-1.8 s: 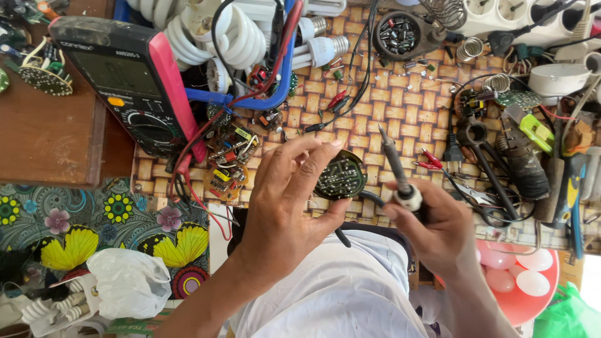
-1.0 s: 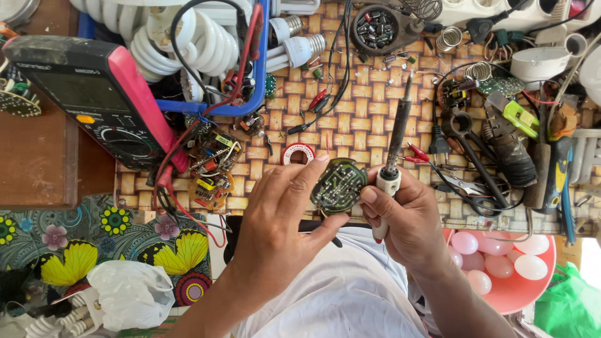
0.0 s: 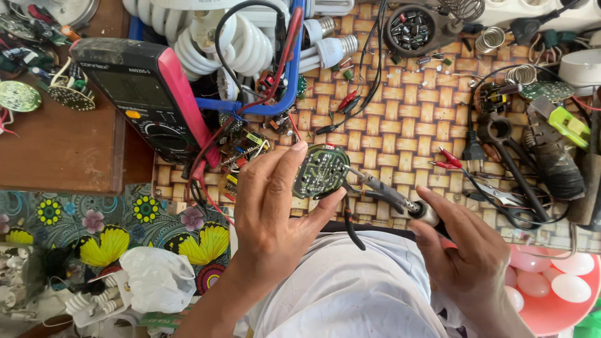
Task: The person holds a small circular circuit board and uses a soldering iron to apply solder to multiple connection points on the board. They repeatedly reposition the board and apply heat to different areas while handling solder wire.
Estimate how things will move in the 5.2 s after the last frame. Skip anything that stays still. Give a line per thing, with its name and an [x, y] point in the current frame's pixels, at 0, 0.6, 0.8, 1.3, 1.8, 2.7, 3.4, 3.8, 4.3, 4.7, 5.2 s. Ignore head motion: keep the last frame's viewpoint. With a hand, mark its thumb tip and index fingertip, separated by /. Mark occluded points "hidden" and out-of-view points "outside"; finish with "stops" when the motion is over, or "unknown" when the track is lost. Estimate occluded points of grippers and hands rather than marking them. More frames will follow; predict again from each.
round green circuit board: [321, 172] [320, 172] [320, 174] [315, 180] [318, 185] [332, 187] [362, 191] [360, 193] [361, 186] [325, 163] [319, 160]
soldering iron with white collar: [409, 206] [400, 204] [400, 205] [397, 206] [402, 211] [417, 208] [406, 181] [410, 185] [412, 178] [393, 189] [386, 195]
left hand: [340, 185]/[299, 149] [333, 185]/[300, 153] [335, 186]/[305, 152] [335, 191]/[302, 155] [339, 197]/[308, 161] [346, 201]/[323, 162] [378, 215]/[349, 164] [378, 220]/[348, 167] [367, 221]/[341, 162] [318, 172]/[314, 144] [289, 159]/[298, 143]
right hand: [417, 222]/[426, 191] [404, 219]/[412, 194] [405, 219]/[411, 194] [404, 220]/[408, 200] [405, 227]/[413, 203] [414, 228]/[415, 203] [385, 206]/[388, 190] [388, 212]/[388, 201] [383, 205]/[389, 199] [354, 212]/[360, 209] [350, 213]/[354, 206]

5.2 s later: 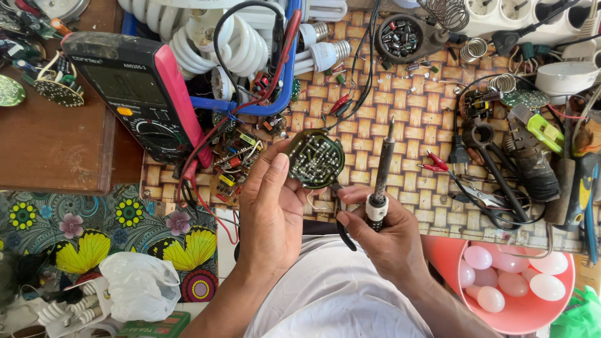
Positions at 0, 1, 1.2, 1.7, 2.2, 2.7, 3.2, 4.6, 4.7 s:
round green circuit board: [315, 160] [322, 168] [331, 176] stops
soldering iron with white collar: [378, 194] [394, 186] [398, 177] [398, 174] [386, 181] [385, 180] [383, 178] [376, 181] [374, 181]
left hand: [285, 158]/[294, 142] [292, 169]/[304, 153] [299, 175]/[316, 156] [332, 190]/[324, 150] [329, 183]/[316, 149] [335, 184]/[321, 153] [332, 179]/[314, 144] [334, 183]/[321, 151] [335, 182]/[319, 151]
right hand: [344, 213]/[347, 206] [354, 201]/[359, 202] [358, 188]/[362, 185] [358, 186]/[366, 180] [347, 187]/[356, 180] [343, 186]/[354, 181] [341, 185]/[354, 182] [338, 189]/[349, 186] [338, 189]/[349, 184]

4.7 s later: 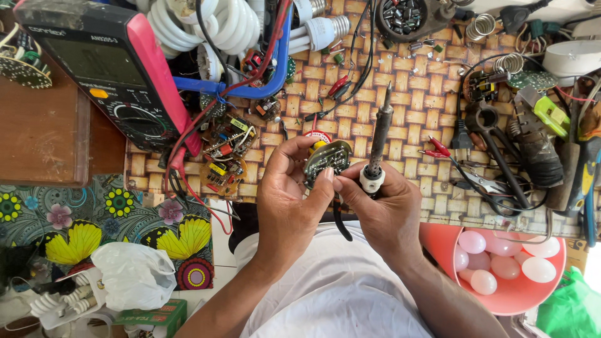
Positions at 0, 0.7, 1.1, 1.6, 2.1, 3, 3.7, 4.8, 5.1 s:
round green circuit board: [327, 163] [325, 164] [322, 166] [319, 166] [316, 168] [323, 179] [302, 169] [307, 172] [308, 172]
soldering iron with white collar: [374, 168] [372, 168] [373, 169] [367, 169] [367, 170] [375, 159] [401, 192] [394, 194] [394, 191]
left hand: [332, 170]/[315, 137] [330, 168]/[314, 142] [326, 169]/[312, 143] [324, 171]/[310, 145] [321, 173]/[307, 147] [328, 186]/[321, 155] [304, 173]/[296, 145] [309, 177]/[304, 148] [310, 176]/[306, 147]
right hand: [335, 177]/[347, 172] [334, 178]/[345, 175] [334, 179]/[345, 174] [328, 183]/[340, 178] [331, 180]/[339, 178] [340, 172]/[353, 163] [406, 205]/[415, 174] [393, 200]/[405, 181] [391, 201]/[404, 178]

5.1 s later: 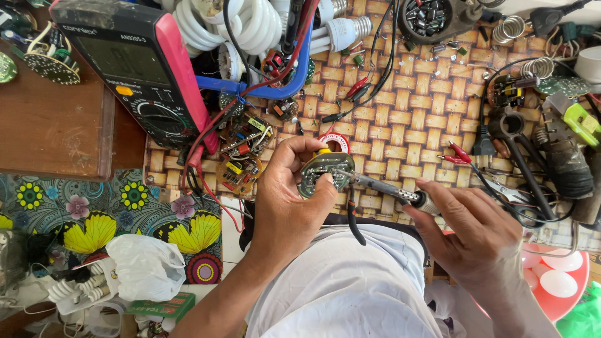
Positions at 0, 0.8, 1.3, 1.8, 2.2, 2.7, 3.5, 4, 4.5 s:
round green circuit board: [325, 175] [324, 169] [324, 168] [324, 166] [329, 164] stops
soldering iron with white collar: [412, 197] [412, 195] [413, 192] [415, 192] [421, 189] [426, 191] [425, 190] [425, 190] [428, 195]
left hand: [327, 179]/[324, 149] [326, 174]/[325, 147] [325, 173]/[325, 144] [325, 171]/[327, 142] [328, 173]/[331, 137] [332, 173]/[334, 137] [330, 172]/[336, 136] stops
right hand: [409, 207]/[423, 184] [410, 206]/[424, 184] [411, 203]/[424, 184] [412, 201]/[427, 183] [417, 199]/[434, 179] [423, 199]/[441, 182] [420, 201]/[440, 181] [421, 201]/[442, 182] [425, 205]/[442, 185]

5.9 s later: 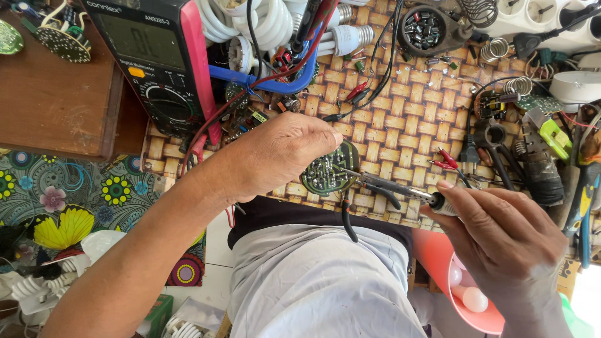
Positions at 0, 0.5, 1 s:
left hand: [337, 139]/[348, 154] [340, 139]/[308, 152] [337, 141]/[309, 154]

